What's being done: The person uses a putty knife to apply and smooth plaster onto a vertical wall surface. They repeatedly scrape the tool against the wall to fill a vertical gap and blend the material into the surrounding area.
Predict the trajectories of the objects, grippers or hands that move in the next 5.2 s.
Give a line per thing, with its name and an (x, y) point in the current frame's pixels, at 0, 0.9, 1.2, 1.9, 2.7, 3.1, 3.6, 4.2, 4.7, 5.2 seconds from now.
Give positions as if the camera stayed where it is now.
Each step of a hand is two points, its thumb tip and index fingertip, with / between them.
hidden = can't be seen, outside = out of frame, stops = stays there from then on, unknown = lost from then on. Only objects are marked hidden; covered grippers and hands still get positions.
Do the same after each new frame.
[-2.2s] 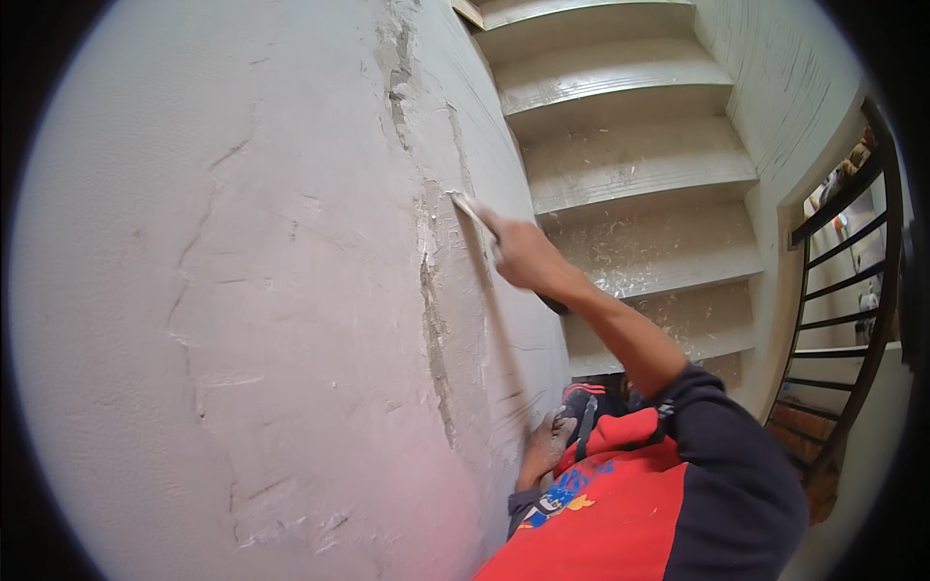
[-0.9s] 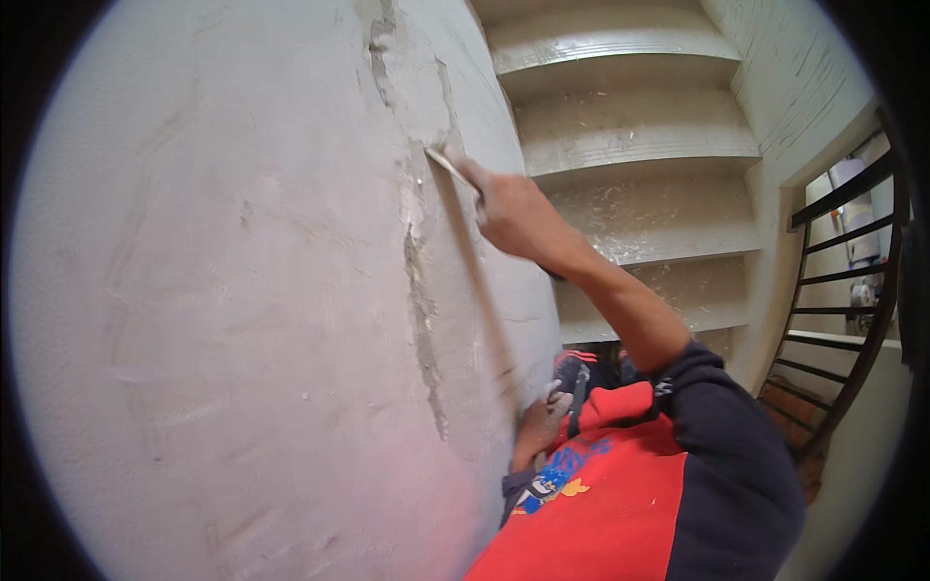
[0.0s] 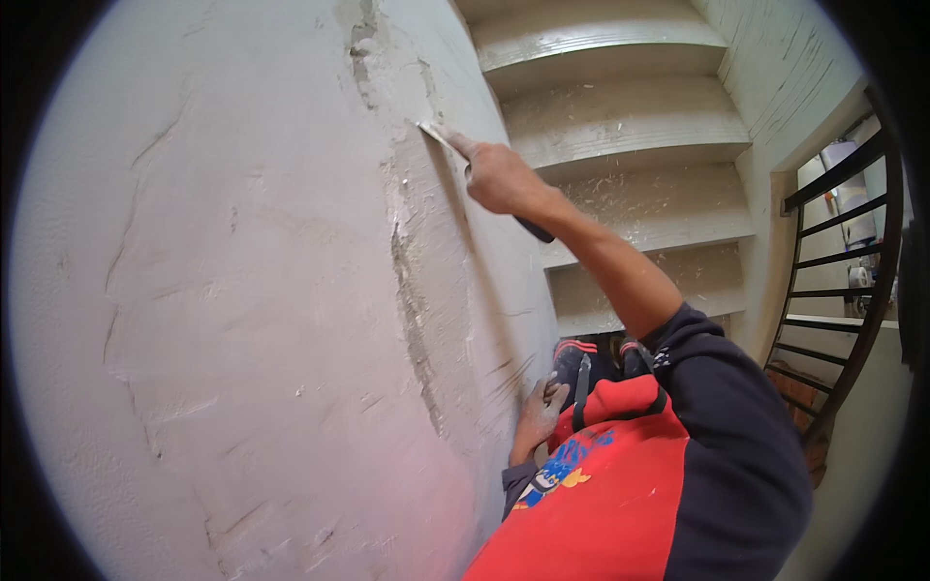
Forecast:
putty knife with black handle: (471, 166) (476, 137) (568, 245) (603, 283) (632, 139) (488, 210) (473, 176) (469, 151) (469, 170) (470, 148)
left hand: (566, 385)/(553, 371) (570, 383)/(558, 373) (563, 380)/(551, 368) (551, 375)/(539, 363) (517, 242)/(509, 241) (543, 277)/(539, 275) (535, 291)/(535, 295) (530, 274)/(522, 280) (527, 288)/(518, 284) (530, 286)/(522, 285)
right hand: (483, 174)/(451, 128) (483, 141)/(456, 105) (551, 253)/(564, 207) (591, 292)/(580, 246) (609, 133)/(609, 104) (480, 216)/(462, 171) (471, 179)/(452, 141) (474, 159)/(450, 123) (468, 168)/(442, 133) (471, 148)/(448, 120)

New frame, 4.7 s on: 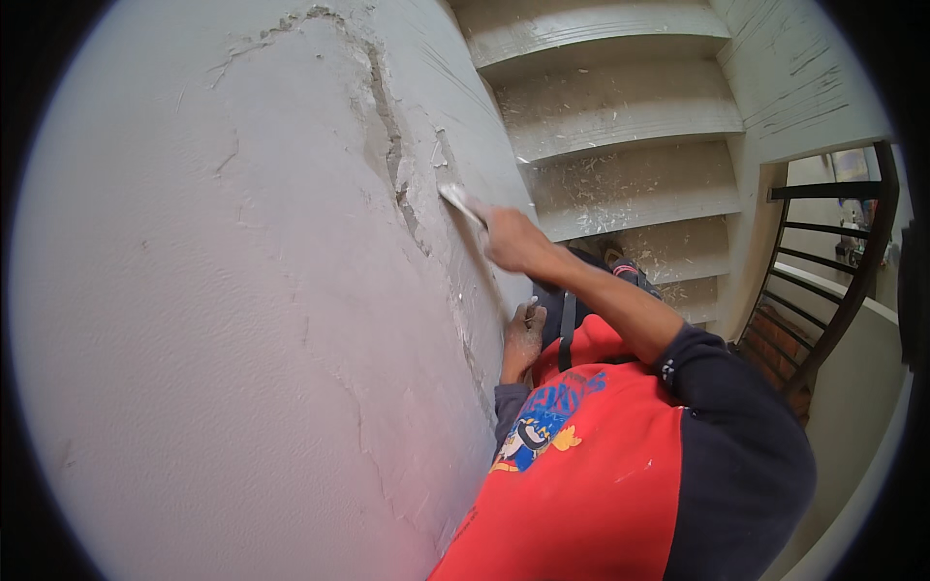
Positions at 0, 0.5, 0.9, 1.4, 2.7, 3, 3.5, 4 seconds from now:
putty knife with black handle: (488, 228) (484, 194) (486, 168) (519, 258) (502, 282) (491, 294) (497, 279) (488, 267)
right hand: (488, 228)/(459, 190) (486, 197)/(460, 164) (491, 172)/(468, 135) (512, 262)/(486, 221) (505, 285)/(473, 235) (484, 300)/(464, 251) (495, 280)/(467, 239) (486, 266)/(456, 221)

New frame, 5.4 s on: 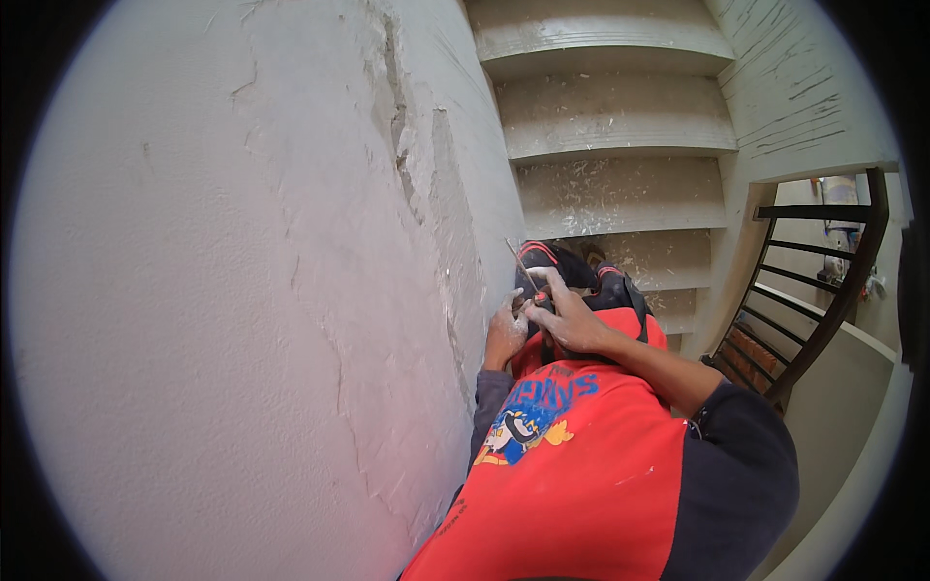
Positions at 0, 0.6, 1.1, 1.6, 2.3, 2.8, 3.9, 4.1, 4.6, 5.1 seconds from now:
putty knife with black handle: (536, 293) (493, 281) (495, 284) (488, 281) (495, 262) (471, 192) (478, 150) (466, 162) (480, 209) (488, 256)
right hand: (530, 310)/(531, 270) (498, 301)/(473, 254) (498, 298)/(470, 248) (492, 296)/(467, 248) (497, 282)/(471, 227) (466, 211)/(458, 176) (473, 170)/(460, 149) (468, 180)/(455, 158) (482, 227)/(460, 186) (481, 264)/(468, 209)

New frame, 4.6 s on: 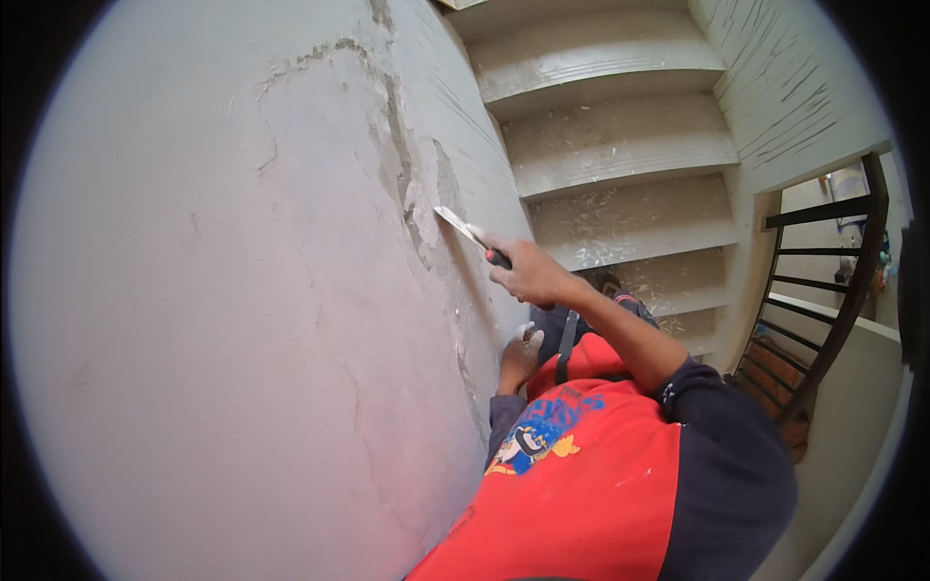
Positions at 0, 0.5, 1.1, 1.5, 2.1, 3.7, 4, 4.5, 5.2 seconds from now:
putty knife with black handle: (493, 254) (502, 297) (494, 294) (478, 227) (496, 281) (484, 271) (475, 251) (486, 226) (482, 244)
right hand: (495, 271)/(474, 234) (495, 305)/(482, 254) (487, 301)/(465, 256) (491, 282)/(470, 244) (501, 294)/(471, 251) (487, 274)/(463, 231) (480, 267)/(454, 222) (490, 235)/(471, 191) (487, 252)/(462, 207)

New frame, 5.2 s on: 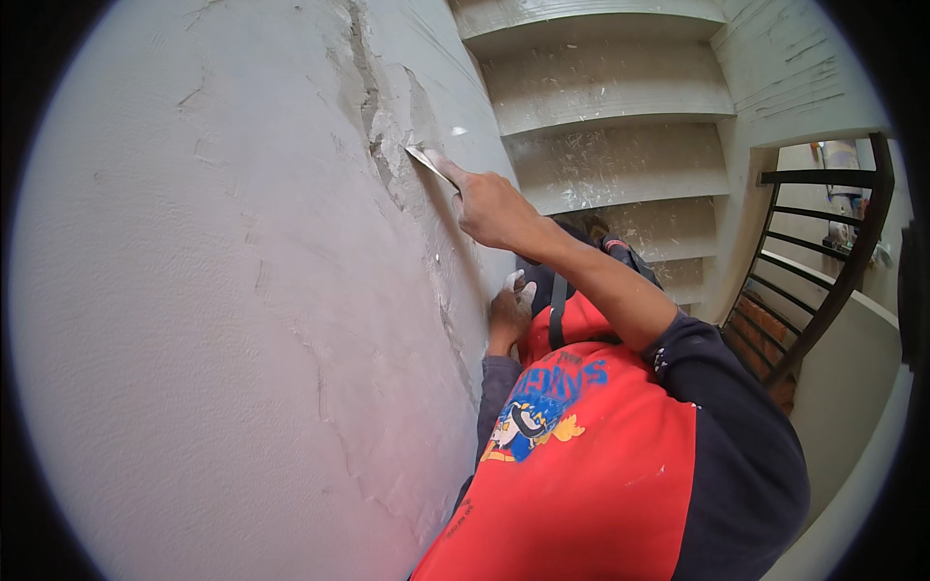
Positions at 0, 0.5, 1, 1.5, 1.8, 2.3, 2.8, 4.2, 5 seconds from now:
putty knife with black handle: (461, 192) (465, 187) (458, 176) (452, 168) (458, 155) (451, 160) (445, 131) (451, 139) (443, 134)
right hand: (466, 200)/(436, 152) (472, 203)/(441, 157) (462, 182)/(430, 140) (460, 173)/(425, 129) (467, 159)/(434, 119) (461, 164)/(437, 132) (455, 142)/(427, 108) (450, 139)/(421, 104) (440, 127)/(417, 89)

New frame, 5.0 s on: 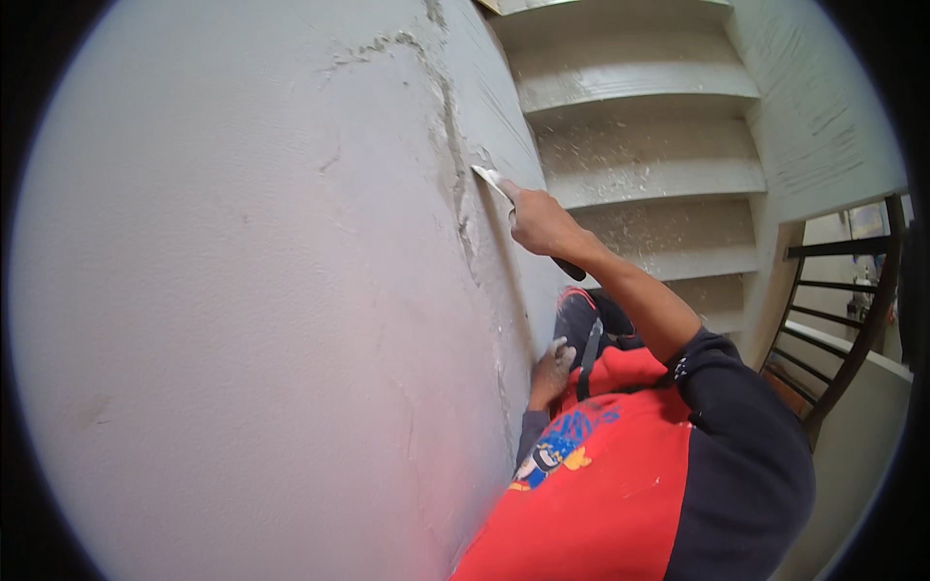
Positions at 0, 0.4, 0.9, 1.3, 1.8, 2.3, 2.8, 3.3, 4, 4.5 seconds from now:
putty knife with black handle: (516, 211) (519, 187) (522, 179) (525, 206) (519, 186) (561, 296) (533, 312) (520, 301) (528, 277) (563, 331)
right hand: (515, 204)/(497, 165) (526, 202)/(508, 168) (527, 193)/(511, 160) (528, 208)/(508, 175) (523, 191)/(510, 168) (549, 308)/(534, 255) (534, 319)/(505, 275) (523, 308)/(499, 261) (530, 285)/(503, 242) (552, 339)/(537, 301)

